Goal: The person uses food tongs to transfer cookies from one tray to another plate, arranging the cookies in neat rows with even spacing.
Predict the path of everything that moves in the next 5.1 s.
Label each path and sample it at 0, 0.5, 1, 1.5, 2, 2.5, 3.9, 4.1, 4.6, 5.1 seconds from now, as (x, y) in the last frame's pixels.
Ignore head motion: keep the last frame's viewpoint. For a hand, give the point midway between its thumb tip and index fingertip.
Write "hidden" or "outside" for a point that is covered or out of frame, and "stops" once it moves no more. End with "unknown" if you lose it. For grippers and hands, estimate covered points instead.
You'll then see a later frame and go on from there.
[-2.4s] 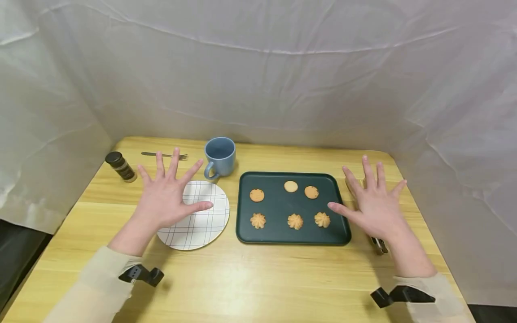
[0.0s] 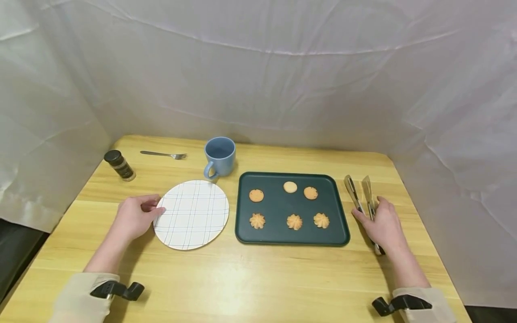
metal food tongs: (366, 214) (374, 208) (378, 200) (373, 195) (366, 195) (359, 195) (349, 195) stops
right hand: (367, 202) (372, 203) (375, 196) (366, 188) (356, 188) (349, 190) (340, 194) stops

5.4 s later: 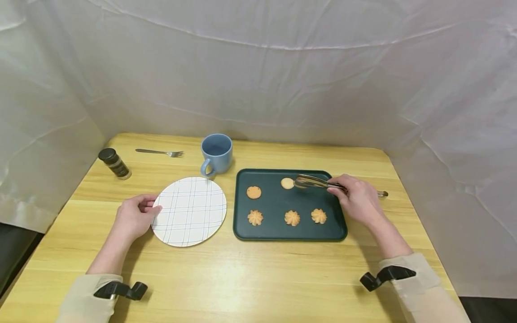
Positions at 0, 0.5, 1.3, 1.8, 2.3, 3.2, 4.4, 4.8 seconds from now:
metal food tongs: (341, 188) (326, 186) (293, 187) (269, 191) (257, 193) (247, 192) (291, 188) (315, 188)
round golden cookie: (301, 182) (286, 183) (254, 186) (232, 195) (221, 203) (213, 202) stops
right hand: (330, 186) (315, 187) (283, 188) (259, 194) (247, 196) (238, 195) (281, 189) (304, 186)

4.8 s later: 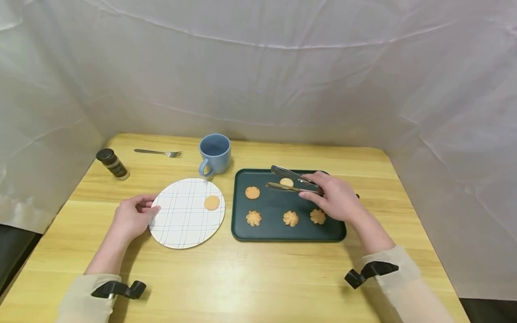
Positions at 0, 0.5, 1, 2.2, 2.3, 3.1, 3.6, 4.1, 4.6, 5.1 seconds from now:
metal food tongs: (313, 188) (323, 188) (323, 188) (317, 186) (315, 186) (286, 188) (266, 191) (250, 195) (237, 197) (228, 199)
round pale cookie: (286, 183) (286, 183) (287, 182) (279, 178) (276, 179) (247, 185) (227, 190) (213, 194) (201, 198) (194, 201)
right hand: (302, 186) (312, 184) (313, 185) (306, 184) (304, 184) (276, 188) (256, 191) (241, 196) (228, 198) (219, 200)

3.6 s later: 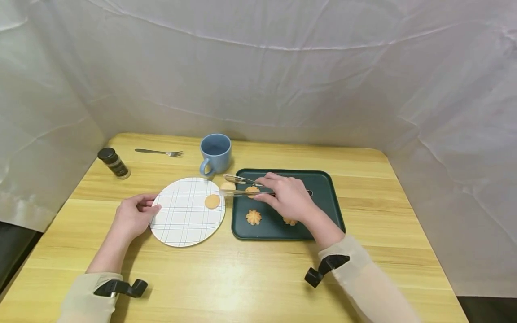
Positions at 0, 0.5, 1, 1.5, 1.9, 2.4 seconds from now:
metal food tongs: (267, 190) (251, 194) (237, 197) (228, 198) (226, 199) (234, 199)
round pale cookie: (228, 188) (214, 193) (202, 197) (195, 200) stops
right hand: (256, 190) (242, 195) (228, 197) (220, 199) (217, 200) (225, 199)

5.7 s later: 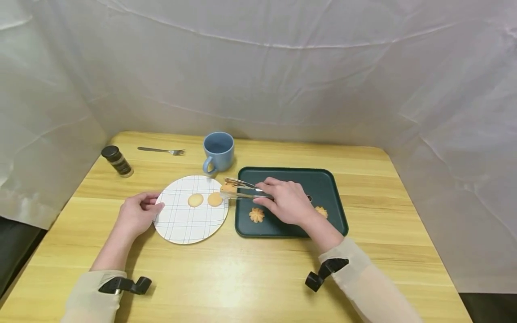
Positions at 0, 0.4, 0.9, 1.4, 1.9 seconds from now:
metal food tongs: (267, 193) (250, 192) (230, 193) (219, 194) (210, 196)
round orange-brown cookie: (229, 190) (212, 191) (192, 193) (183, 195) (176, 198)
right hand: (256, 194) (239, 194) (220, 194) (210, 197) (205, 202)

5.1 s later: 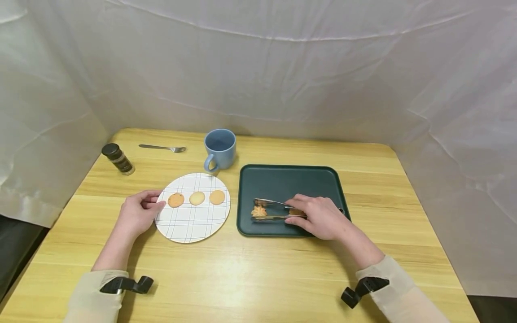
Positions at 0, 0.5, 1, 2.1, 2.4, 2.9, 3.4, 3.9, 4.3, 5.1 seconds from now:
metal food tongs: (297, 211) (299, 211) (302, 208) (295, 192) (300, 193) (291, 201) (277, 206) (257, 211) (257, 211) (270, 208)
flower-shaped butter cookie: (259, 212) (261, 211) (252, 195) (254, 184) (257, 182) (249, 190) (235, 199) (214, 211) (213, 212) (213, 218)
right hand: (287, 213) (288, 214) (290, 211) (286, 194) (290, 194) (283, 203) (265, 208) (247, 216) (246, 214) (257, 209)

